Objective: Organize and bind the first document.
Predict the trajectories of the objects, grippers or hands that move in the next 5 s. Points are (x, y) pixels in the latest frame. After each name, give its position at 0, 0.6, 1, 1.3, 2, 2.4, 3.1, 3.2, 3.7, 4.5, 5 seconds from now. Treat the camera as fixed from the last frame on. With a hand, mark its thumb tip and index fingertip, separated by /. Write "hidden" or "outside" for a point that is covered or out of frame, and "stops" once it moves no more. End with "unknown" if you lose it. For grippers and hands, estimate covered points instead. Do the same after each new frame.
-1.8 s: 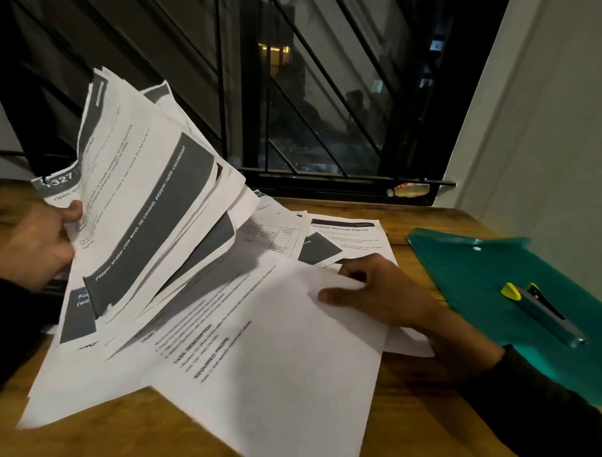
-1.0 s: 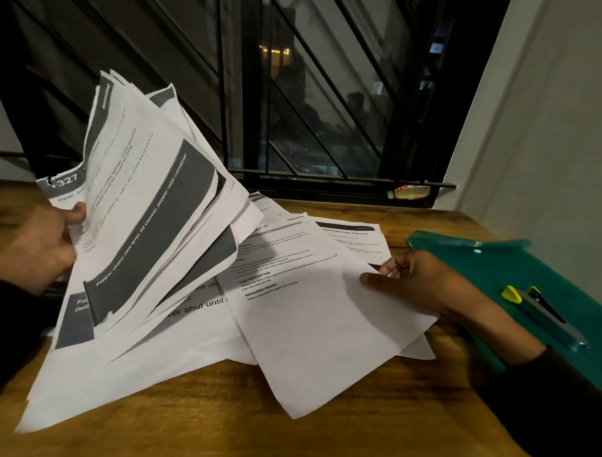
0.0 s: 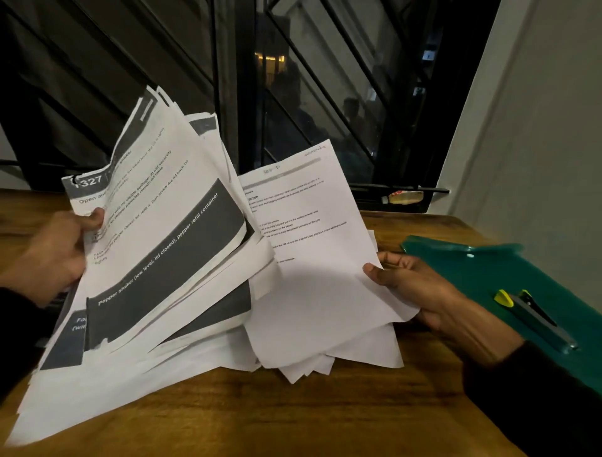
stack of printed pages headed 1327 Kitchen: (165, 234) (209, 275) (233, 262) (259, 176) (302, 185) (322, 174) (333, 175) (332, 155) (332, 178) (328, 166) (298, 239)
left hand: (106, 215)/(115, 210) (157, 230)/(167, 228) (173, 212)/(180, 201) (173, 77)/(150, 60) (248, 141)/(255, 147) (261, 135)/(266, 161) (266, 157)/(273, 155) (261, 134)/(266, 132) (268, 184)/(276, 185) (271, 204)/(278, 209) (255, 224)/(262, 215)
right hand: (363, 265)/(357, 263) (345, 266)/(335, 262) (337, 248)/(330, 248) (321, 207)/(341, 187) (376, 152)/(372, 141) (407, 132)/(404, 130) (409, 143)/(404, 139) (417, 118)/(411, 117) (393, 167)/(390, 160) (380, 207)/(366, 210) (360, 247)/(359, 242)

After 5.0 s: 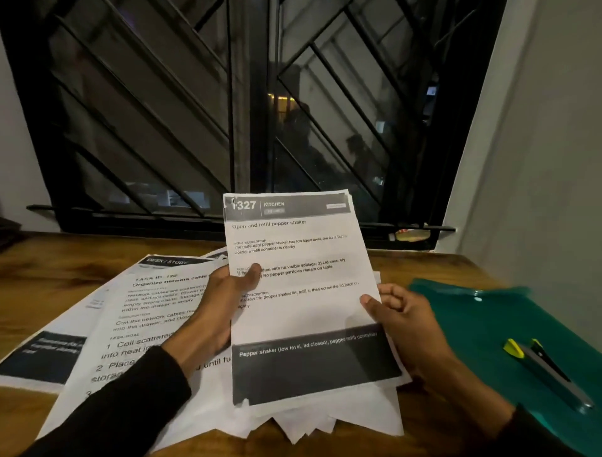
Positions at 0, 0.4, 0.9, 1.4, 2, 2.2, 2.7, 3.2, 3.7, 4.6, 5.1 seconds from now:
stack of printed pages headed 1327 Kitchen: (303, 287) (304, 297) (307, 297) (299, 306) (302, 311) (304, 312) stops
left hand: (262, 272)/(268, 263) (262, 282)/(267, 271) (262, 278)/(269, 265) (265, 281)/(277, 260) (260, 265)/(270, 268) (257, 263)/(268, 266) (254, 263)/(266, 266) (255, 264)/(265, 267) (255, 264)/(265, 268) (249, 261)/(264, 275) (258, 268)/(265, 268)
right hand: (364, 297)/(362, 290) (377, 297)/(380, 286) (374, 297)/(374, 294) (339, 321)/(329, 269) (347, 306)/(353, 275) (369, 306)/(370, 295) (372, 302)/(376, 294) (370, 304)/(377, 304) (370, 302)/(376, 303) (303, 385)/(288, 332) (350, 309)/(358, 279)

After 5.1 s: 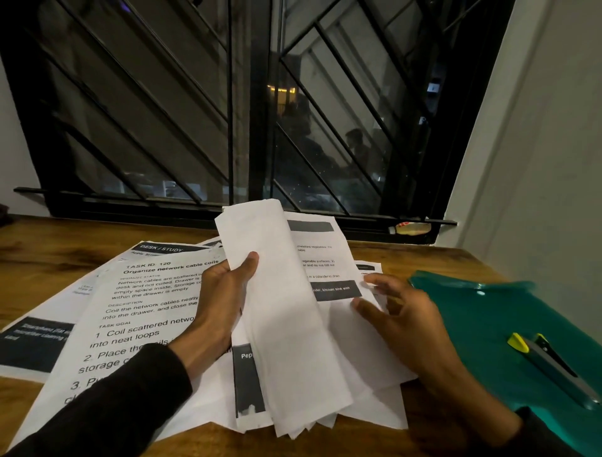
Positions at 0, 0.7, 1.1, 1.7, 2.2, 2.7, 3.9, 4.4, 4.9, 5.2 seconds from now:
stack of printed pages headed 1327 Kitchen: (303, 305) (304, 304) (303, 305) (302, 304) (303, 306) (308, 294) (304, 298) (305, 298) (311, 296) (309, 294)
left hand: (258, 255)/(264, 255) (255, 255)/(263, 256) (254, 254)/(262, 255) (255, 253)/(266, 257) (261, 259)/(264, 256) (261, 251)/(266, 243) (263, 253)/(267, 247) (265, 249)/(271, 238) stops
right hand: (352, 299)/(361, 269) (376, 294)/(378, 286) (377, 292)/(379, 289) (337, 319)/(318, 308) (353, 298)/(353, 268) (386, 280)/(388, 267) (332, 328)/(314, 293) (319, 324)/(309, 276) (386, 273)/(397, 256) (386, 279)/(390, 266)

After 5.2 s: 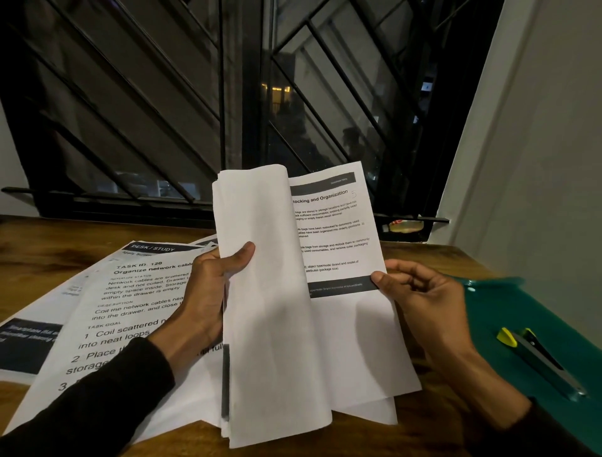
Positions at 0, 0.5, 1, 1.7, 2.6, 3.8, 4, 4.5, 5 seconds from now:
stack of printed pages headed 1327 Kitchen: (301, 292) (300, 293) (296, 301) (301, 301) (297, 301) (341, 229) (343, 229) (338, 232) (341, 249)
left hand: (255, 248)/(262, 237) (257, 249)/(262, 239) (243, 235)/(264, 242) (253, 249)/(263, 245) (255, 248)/(261, 243) (290, 232)/(304, 213) (265, 174)/(215, 98) (248, 216)/(256, 213) (262, 254)/(268, 247)
right hand: (377, 276)/(381, 264) (375, 275)/(379, 276) (291, 376)/(274, 321) (368, 287)/(374, 273) (281, 378)/(271, 338) (399, 264)/(391, 248) (423, 209)/(432, 228) (433, 194)/(451, 181) (421, 251)/(418, 244)

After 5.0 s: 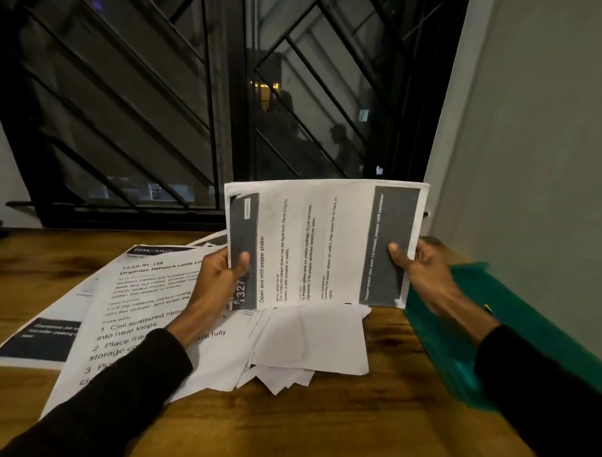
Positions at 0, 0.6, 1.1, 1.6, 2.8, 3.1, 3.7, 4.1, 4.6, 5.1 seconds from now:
stack of printed pages headed 1327 Kitchen: (322, 245) (319, 265) (324, 286) (321, 287) (326, 286) (337, 286) (337, 289) stops
metal stapler with yellow tips: (488, 310) (488, 310) (488, 319) (383, 319) (324, 361) (323, 352) (309, 351) (310, 344) stops
left hand: (252, 252)/(258, 246) (255, 283)/(253, 248) (259, 291)/(277, 285) (264, 308)/(280, 284) (270, 311)/(286, 289) (289, 317)/(303, 292) (296, 318)/(305, 289) (302, 324)/(312, 293) (304, 323)/(314, 297) (281, 265)/(311, 296)
right hand: (391, 243)/(390, 237) (390, 257)/(392, 258) (467, 327)/(496, 330) (368, 323)/(362, 306) (336, 354)/(310, 338) (330, 344)/(312, 348) (315, 316)/(304, 319) (310, 308)/(302, 313) stops

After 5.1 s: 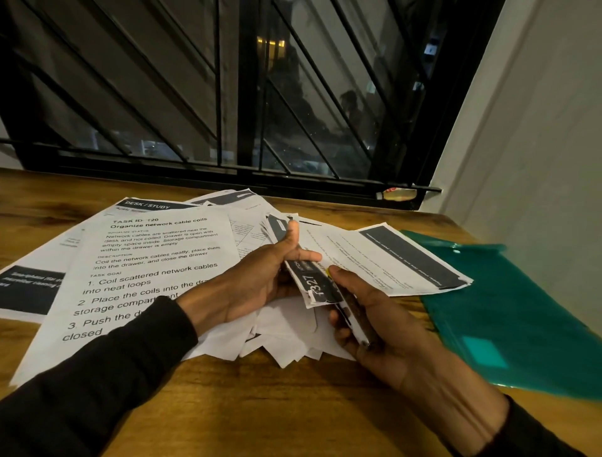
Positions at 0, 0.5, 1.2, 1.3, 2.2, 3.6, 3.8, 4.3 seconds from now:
stack of printed pages headed 1327 Kitchen: (359, 259) (359, 256) (358, 257) (359, 258) (335, 252) (359, 261) stops
metal stapler with yellow tips: (349, 312) (354, 311) (359, 315) (359, 316) (356, 337) (347, 316) (347, 315) (352, 322)
left hand: (297, 227)/(324, 263) (295, 223)/(326, 264) (297, 227)/(326, 266) (298, 227)/(325, 266) (298, 282)/(317, 260) (316, 296)/(327, 257) (316, 299)/(329, 260) (307, 257)/(327, 263)
right hand: (327, 272)/(322, 283) (332, 267)/(324, 276) (329, 273)/(318, 287) (329, 273)/(318, 285) (344, 323)/(319, 299) (330, 277)/(323, 285) (324, 275)/(316, 291) (326, 274)/(318, 285)

